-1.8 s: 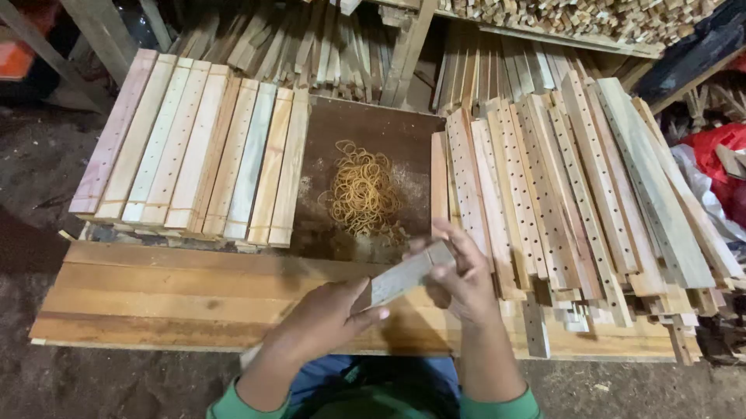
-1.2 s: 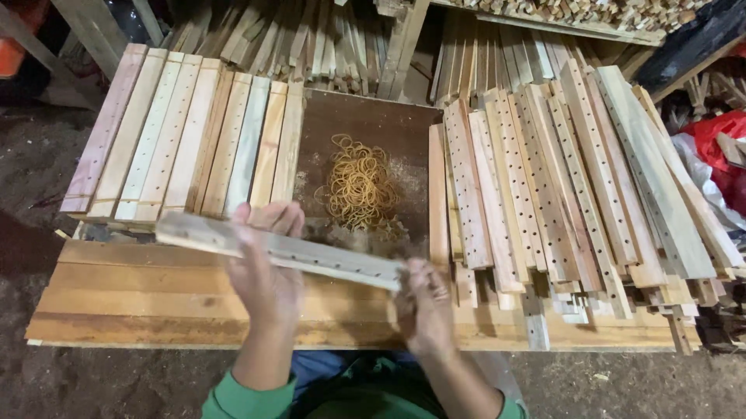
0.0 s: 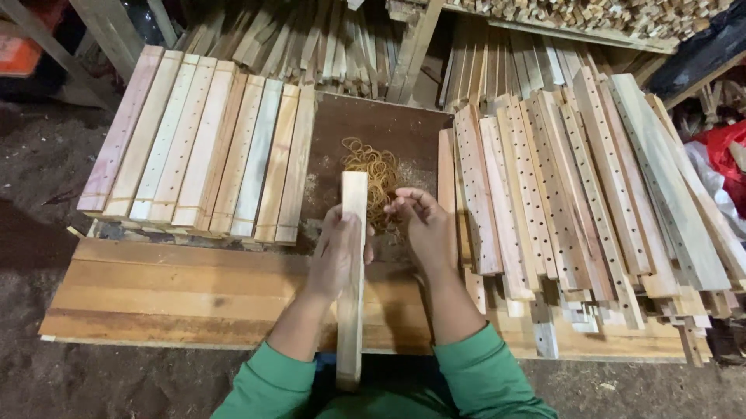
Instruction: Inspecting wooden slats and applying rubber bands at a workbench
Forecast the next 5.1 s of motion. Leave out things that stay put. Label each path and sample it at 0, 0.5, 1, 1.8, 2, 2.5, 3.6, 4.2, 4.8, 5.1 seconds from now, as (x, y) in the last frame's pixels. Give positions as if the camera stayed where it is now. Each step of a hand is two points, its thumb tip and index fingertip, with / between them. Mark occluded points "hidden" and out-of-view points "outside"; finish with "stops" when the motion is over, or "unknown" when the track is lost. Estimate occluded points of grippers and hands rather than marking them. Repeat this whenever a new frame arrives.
pair of grey drilled wooden slats: (351, 277) (369, 271) (367, 277) (333, 275) (333, 273) (339, 279) (359, 290) (397, 283) (397, 252) (412, 236)
yellow rubber band: (390, 206) (422, 204) (436, 217) (416, 241) (423, 237) (417, 230) (432, 244) (436, 211) (439, 181) (462, 164)
left hand: (351, 217)/(359, 212) (393, 240)/(392, 208) (398, 272)/(390, 230) (384, 258)/(362, 252) (382, 258)/(359, 248) (390, 265)/(367, 247) (406, 278)/(389, 261) (414, 298)/(395, 291) (392, 290)/(375, 268) (392, 303)/(379, 299)
right hand: (401, 203)/(397, 196) (424, 200)/(414, 189) (442, 219)/(446, 201) (415, 262)/(418, 271) (474, 233)/(472, 271) (439, 238)/(431, 226) (435, 254)/(426, 230) (487, 214)/(476, 205) (391, 248)/(392, 229) (417, 232)/(409, 212)

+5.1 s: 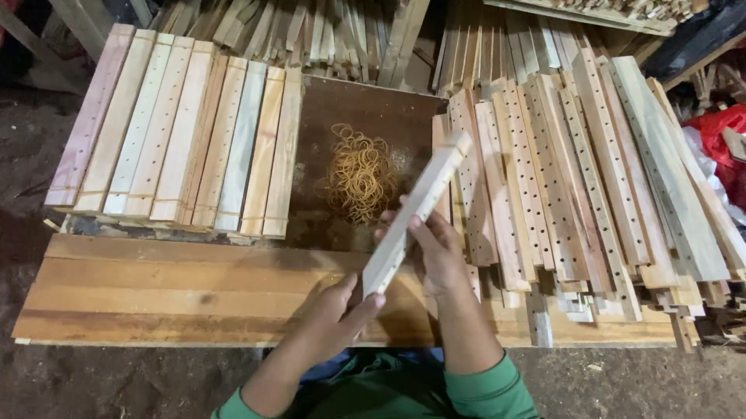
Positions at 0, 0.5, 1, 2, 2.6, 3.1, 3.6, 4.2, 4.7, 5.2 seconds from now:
pair of grey drilled wooden slats: (406, 227) (257, 138) (206, 132) stops
pair of pinkish drilled wooden slats: (442, 192) (442, 192) (442, 192) (443, 177) (425, 182) (426, 186) (409, 179) (409, 182) (389, 176) (364, 186)
pale pink wooden slat: hidden hidden hidden (470, 169) (470, 169) (460, 179) (436, 201) (450, 197) (418, 204) hidden
yellow rubber band: (458, 150) (280, 46) (219, 55) hidden hidden hidden hidden hidden hidden hidden
left hand: (386, 297)/(372, 291) (255, 245)/(229, 233) (207, 222)/(178, 218) (480, 223)/(463, 208) (438, 226)/(427, 223) (434, 219)/(433, 218) (418, 205)/(417, 217) (408, 209)/(410, 223) (388, 211)/(378, 200) (384, 242)/(389, 227)
right hand: (411, 222)/(402, 201) (258, 135)/(267, 123) (208, 137)/(230, 115) (481, 264)/(487, 237) (466, 257)/(468, 245) (455, 249)/(480, 239) (451, 261)/(454, 258) (463, 270)/(469, 267) (438, 282)/(441, 277) (390, 306)/(402, 274)

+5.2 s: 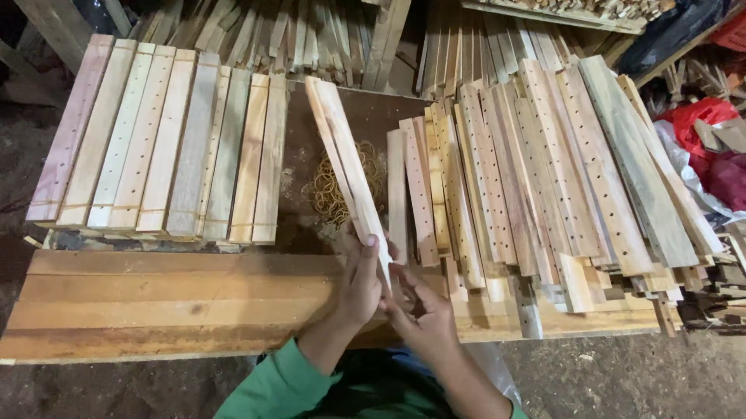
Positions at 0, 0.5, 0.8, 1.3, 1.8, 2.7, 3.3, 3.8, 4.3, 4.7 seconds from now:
pair of pinkish drilled wooden slats: (351, 186) (345, 215) (340, 214) (333, 222) (334, 252) (333, 260) (337, 260) (346, 267) (351, 275) (354, 293)
yellow rubber band: hidden hidden hidden hidden hidden (360, 218) (360, 227) (403, 190) (401, 197) (407, 201)
left hand: (372, 240)/(376, 225) (338, 212)/(358, 206) (343, 216)/(354, 210) (331, 202)/(346, 196) (328, 206)/(336, 217) (354, 229)/(339, 218) (357, 226)/(348, 221) (356, 231)/(366, 233) (377, 258)/(363, 240) (372, 249)/(381, 278)
right hand: (381, 303)/(392, 271) (368, 324)/(366, 288) (369, 321)/(369, 287) (358, 331)/(358, 301) (375, 213)/(375, 206) (377, 209)/(374, 212) (372, 226)/(373, 232) (396, 193)/(402, 166) (386, 192)/(379, 180) (393, 191)/(383, 183)

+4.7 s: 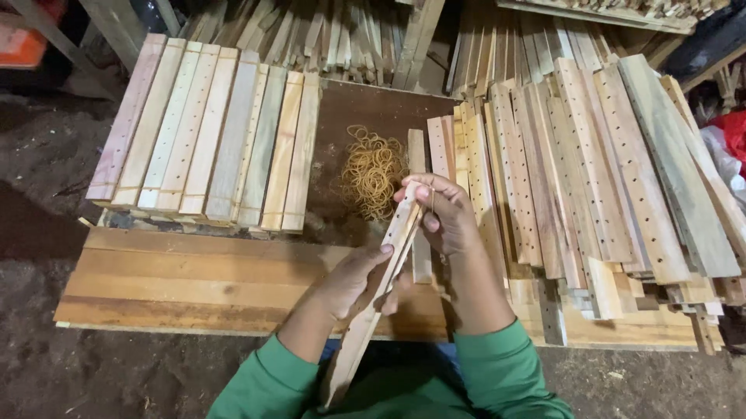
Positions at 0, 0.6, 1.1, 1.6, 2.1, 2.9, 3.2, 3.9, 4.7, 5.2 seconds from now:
pair of pinkish drilled wooden slats: (375, 285) (365, 269) (365, 268) (360, 285) (374, 291) (367, 291) (361, 293) (257, 245) (325, 248) (328, 255)
yellow rubber band: (431, 198) (406, 206) (404, 205) (429, 220) (421, 220) (419, 237) (430, 244) (410, 280) (384, 327) hidden
left hand: (395, 243)/(403, 272) (382, 258)/(379, 245) (380, 258)/(371, 262) (393, 277)/(378, 265) (401, 278)/(381, 257) (400, 290)/(383, 293) (394, 291)/(378, 273) (198, 228)/(234, 208) (292, 201)/(312, 189) (331, 239)/(351, 230)
right hand: (418, 187)/(409, 179) (425, 193)/(413, 231) (439, 215)/(439, 187) (426, 215)/(428, 196) (419, 218)/(418, 208) (422, 249)/(412, 237) (439, 254)/(435, 231) (376, 297)/(374, 289) (385, 218)/(385, 210) (401, 213)/(401, 203)

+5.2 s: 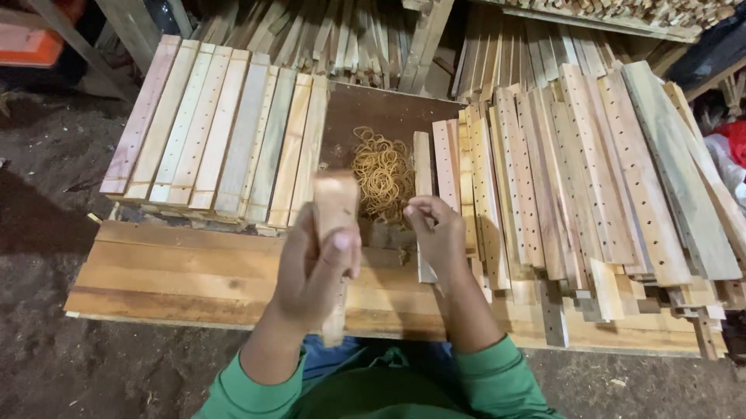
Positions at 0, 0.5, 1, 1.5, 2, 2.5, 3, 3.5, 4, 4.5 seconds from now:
pair of pinkish drilled wooden slats: (336, 250) (352, 304) (385, 307) (379, 292) (363, 283) (382, 288) (379, 291) (380, 291) (378, 291) (409, 227)
yellow rubber band: (406, 213) (442, 258) (435, 262) (427, 266) (414, 245) (447, 239) (408, 252) (411, 250) (402, 246) (459, 157)
left hand: (339, 234)/(359, 227) (415, 290)/(400, 276) (425, 293)/(437, 264) (408, 274)/(401, 266) (381, 249)/(389, 242) (411, 273)/(402, 270) (408, 278)/(409, 263) (409, 284)/(409, 258) (405, 278)/(407, 226) (384, 311)/(365, 267)
right hand: (406, 213)/(406, 204) (445, 268)/(452, 238) (438, 289)/(428, 261) (426, 281)/(436, 249) (527, 250)/(504, 293) (437, 254)/(437, 225) (413, 271)/(410, 242) (422, 253)/(412, 229) (410, 260)/(403, 226) (462, 176)/(456, 174)

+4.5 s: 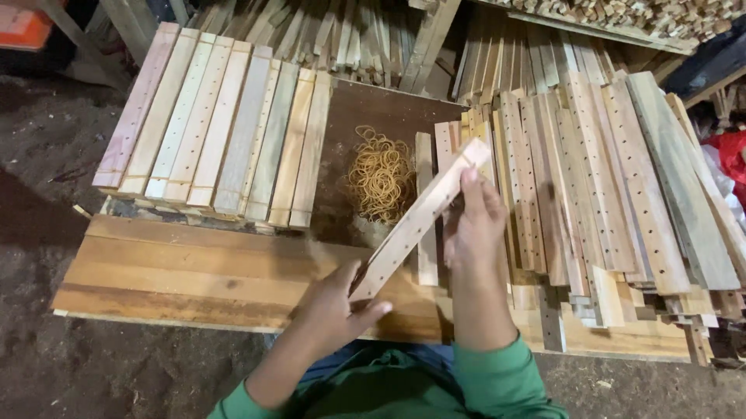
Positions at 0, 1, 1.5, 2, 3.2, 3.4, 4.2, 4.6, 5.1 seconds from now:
pair of pinkish drilled wooden slats: (414, 227) (267, 129) stops
tan drilled wooden slat: (425, 207) (425, 207) (425, 207) (423, 202) (387, 211) (384, 211) (380, 205) (360, 229) (358, 233)
pink drilled wooden slat: (445, 157) (445, 157) (445, 157) (445, 157) (428, 212) (423, 211) (395, 196) (376, 225) (375, 225)
left hand: (388, 312)/(368, 267) (264, 202)/(250, 193) (364, 251)/(359, 234) (409, 217)/(402, 206) (395, 206)/(401, 210) (391, 208)/(394, 212) (391, 204)/(394, 208) (370, 198)/(376, 214) (359, 193)/(370, 210)
right hand: (470, 178)/(463, 176) (263, 137)/(276, 142) (415, 257)/(422, 245) (422, 259)/(430, 242) (409, 271)/(427, 244) (414, 271)/(430, 245) (381, 284)/(397, 245) (404, 275)/(407, 260) (400, 344)/(401, 291)

